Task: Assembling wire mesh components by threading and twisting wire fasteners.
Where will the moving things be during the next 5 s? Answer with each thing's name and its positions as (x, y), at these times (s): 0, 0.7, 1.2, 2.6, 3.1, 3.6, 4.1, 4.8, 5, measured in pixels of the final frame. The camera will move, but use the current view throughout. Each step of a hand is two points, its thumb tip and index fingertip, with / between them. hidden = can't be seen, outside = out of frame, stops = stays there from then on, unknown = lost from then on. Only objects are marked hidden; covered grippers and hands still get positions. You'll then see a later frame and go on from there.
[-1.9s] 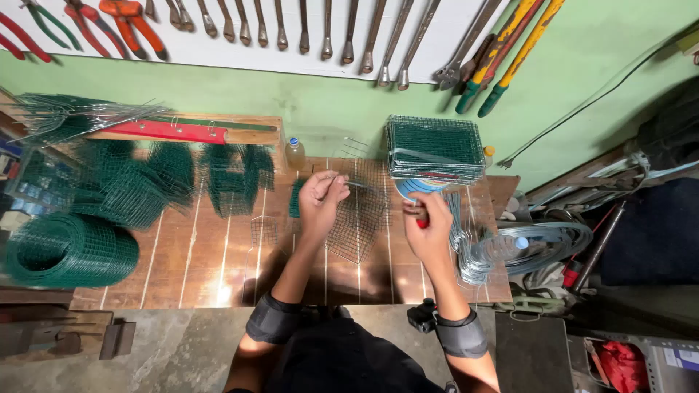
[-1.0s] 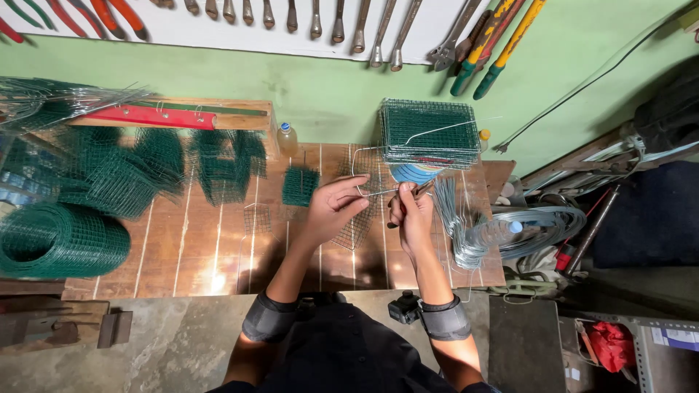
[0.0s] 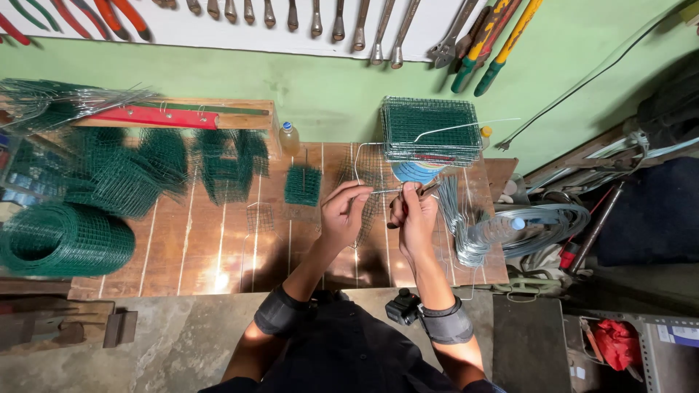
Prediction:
red-handled pliers: (411, 203) (396, 199) (405, 199) (401, 200) (387, 200) (371, 202) (358, 206) (343, 200) (343, 202)
long bent silver wire: (389, 143) (404, 149) (420, 154) (409, 152) (380, 144) (368, 143) (357, 144) (351, 132) (351, 133)
small wire mesh panel: (369, 170) (380, 169) (400, 172) (390, 170) (364, 166) (354, 165) (344, 167) (343, 157) (343, 159)
left hand: (364, 194)/(369, 189) (367, 191)/(371, 180) (379, 195)/(385, 185) (375, 195)/(373, 186) (356, 189)/(360, 174) (341, 187)/(344, 173) (332, 196)/(335, 178) (335, 188)/(332, 166) (334, 188)/(331, 166)
right hand: (408, 185)/(407, 199) (383, 192)/(387, 190) (395, 191)/(398, 193) (387, 192)/(388, 190) (379, 192)/(379, 192) (350, 195)/(350, 194) (343, 197)/(343, 201) (345, 196)/(338, 194) (344, 195)/(341, 199)

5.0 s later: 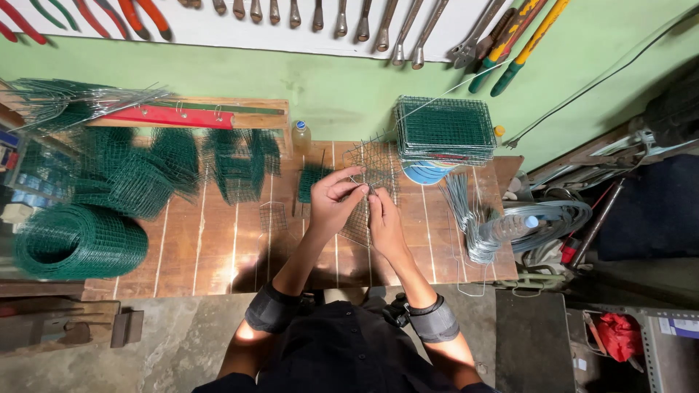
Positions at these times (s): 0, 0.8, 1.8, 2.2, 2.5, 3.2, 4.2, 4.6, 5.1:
red-handled pliers: (371, 202) (379, 202) (384, 195) (369, 197) (366, 198) (372, 199) (413, 199) (404, 206) (405, 208)
long bent silver wire: (381, 134) (392, 137) (379, 130) (384, 140) (386, 158) (371, 137) (386, 137) (389, 138) (380, 142)
small wire mesh panel: (372, 159) (376, 166) (369, 161) (369, 166) (368, 174) (362, 162) (370, 160) (371, 158) (362, 162)
left hand: (363, 188)/(359, 167) (362, 195)/(362, 169) (363, 191)/(361, 165) (358, 185)/(353, 173) (356, 186)/(351, 180) (356, 194)/(350, 173) (353, 189)/(348, 167) (366, 194)/(354, 162) (361, 190)/(348, 167)
right hand: (373, 196)/(369, 200) (373, 200)/(373, 199) (379, 197)/(383, 190) (369, 196)/(369, 203) (367, 196)/(367, 207) (369, 198)/(373, 207) (411, 184)/(403, 178) (402, 192)/(395, 181) (398, 191)/(388, 188)

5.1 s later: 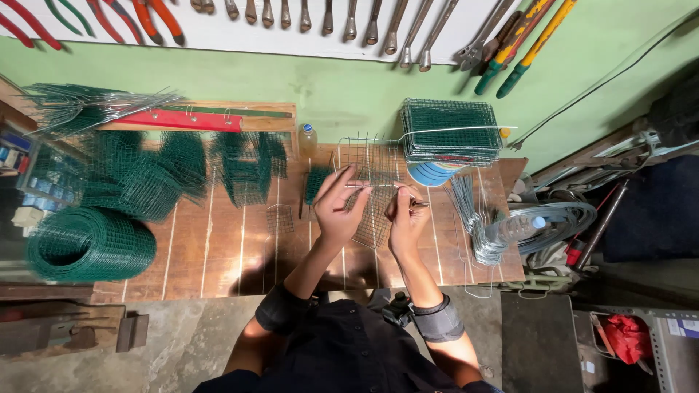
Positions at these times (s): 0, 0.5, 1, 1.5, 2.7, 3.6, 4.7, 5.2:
red-handled pliers: (411, 206) (406, 207) (403, 209) (405, 205) (367, 202) (368, 199) (384, 207) (389, 208)
long bent silver wire: (386, 141) (387, 142) (381, 147) (375, 146) (358, 145) (354, 145) (381, 140) (386, 159)
small wire mesh panel: (368, 160) (370, 161) (359, 166) (362, 166) (353, 169) (350, 168) (369, 171) (372, 181)
right hand: (403, 190)/(393, 187) (397, 191)/(390, 185) (392, 194)/(384, 189) (394, 191)/(388, 187) (370, 200)/(363, 208) (369, 199)/(367, 202) (374, 206)/(378, 202) (374, 211)/(378, 203)

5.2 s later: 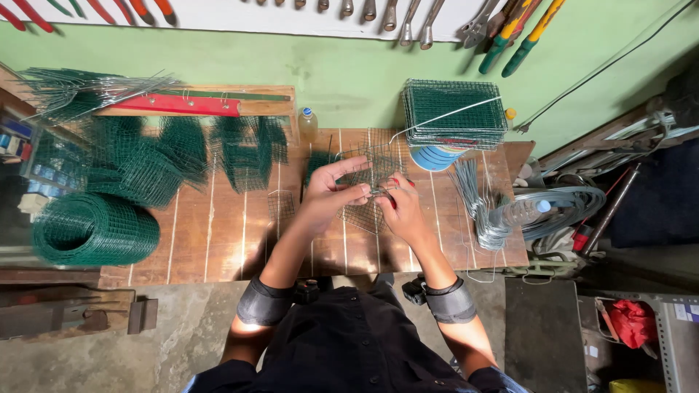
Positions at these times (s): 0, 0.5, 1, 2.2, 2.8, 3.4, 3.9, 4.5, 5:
red-handled pliers: (391, 193) (397, 190) (397, 189) (373, 190) (374, 190) (371, 189) (364, 191) (372, 196) (380, 196)
long bent silver wire: (388, 143) (396, 155) (396, 153) (380, 134) (378, 141) (371, 134) (368, 137) (351, 139) (345, 131)
small wire mesh panel: (374, 166) (377, 176) (377, 175) (370, 162) (368, 165) (362, 160) (357, 161) (345, 163) (341, 155)
left hand: (364, 188)/(365, 159) (364, 193)/(372, 167) (363, 192)/(370, 166) (362, 184)/(355, 174) (362, 186)/(352, 176) (358, 184)/(349, 170) (351, 186)/(342, 171) (348, 192)/(338, 161) (349, 185)/(331, 153)
right hand: (376, 197)/(380, 189) (375, 203)/(380, 190) (376, 203)/(382, 193) (374, 191)/(372, 199) (375, 191)/(372, 198) (368, 189)/(368, 196) (362, 191)/(360, 194) (365, 194)/(373, 198) (364, 194)/(371, 187)

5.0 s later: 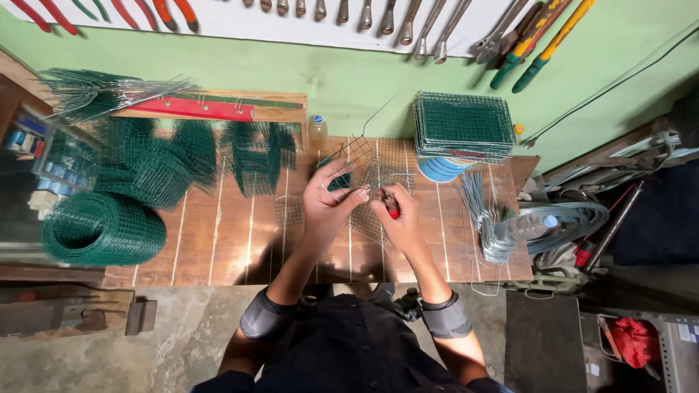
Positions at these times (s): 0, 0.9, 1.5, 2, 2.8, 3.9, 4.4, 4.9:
red-handled pliers: (390, 205) (425, 184) (442, 187) (455, 189) (450, 183) (437, 187) (437, 177) (417, 183)
long bent silver wire: (357, 140) (371, 171) (395, 178) (404, 185) (398, 181) (390, 184) (381, 183) (367, 187)
small wire mesh panel: (353, 163) (380, 190) (406, 174) (416, 181) (411, 173) (404, 176) (404, 188) (388, 178)
left hand: (360, 193)/(343, 160) (369, 187)/(372, 174) (402, 185)/(391, 166) (421, 193)/(415, 169) (409, 186)/(406, 174) (398, 187)/(394, 176) (398, 211)/(395, 192) (375, 190)/(362, 165)
right hand: (374, 203)/(380, 196) (416, 171)/(414, 180) (435, 180)/(433, 191) (451, 176)/(449, 192) (439, 175)/(445, 191) (427, 179)/(431, 196) (428, 172)/(429, 184) (406, 179)/(411, 191)

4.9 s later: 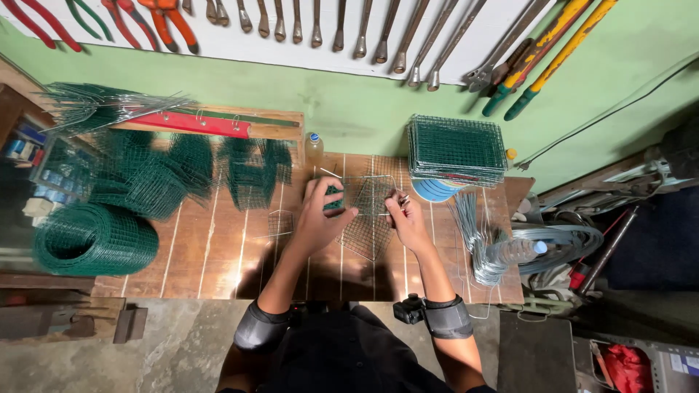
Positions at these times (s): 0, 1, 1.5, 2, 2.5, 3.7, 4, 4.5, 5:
red-handled pliers: (399, 205) (364, 211) (359, 211) (355, 212) (353, 213) (369, 224) (378, 219) (357, 219) (352, 218)
long bent silver wire: (347, 209) (329, 177) (325, 181) (323, 182) (322, 181) (357, 192) (361, 194) (335, 201) (333, 205)
small wire mesh panel: (368, 200) (348, 181) (342, 182) (340, 183) (338, 182) (355, 194) (358, 195) (351, 202) (348, 201)
left hand: (354, 212)/(341, 187) (353, 205)/(347, 180) (347, 205)/(341, 182) (345, 206)/(341, 184) (344, 206)/(336, 183) (346, 223)/(343, 188) (347, 225)/(346, 191) (345, 213)/(345, 210) (342, 214)/(339, 211)
right hand: (387, 201)/(392, 212) (366, 214)/(366, 207) (360, 212)/(360, 208) (356, 213)/(355, 211) (354, 213)/(354, 209) (359, 226)/(358, 213) (361, 227)/(363, 217) (356, 220)/(358, 221) (350, 220)/(350, 224)

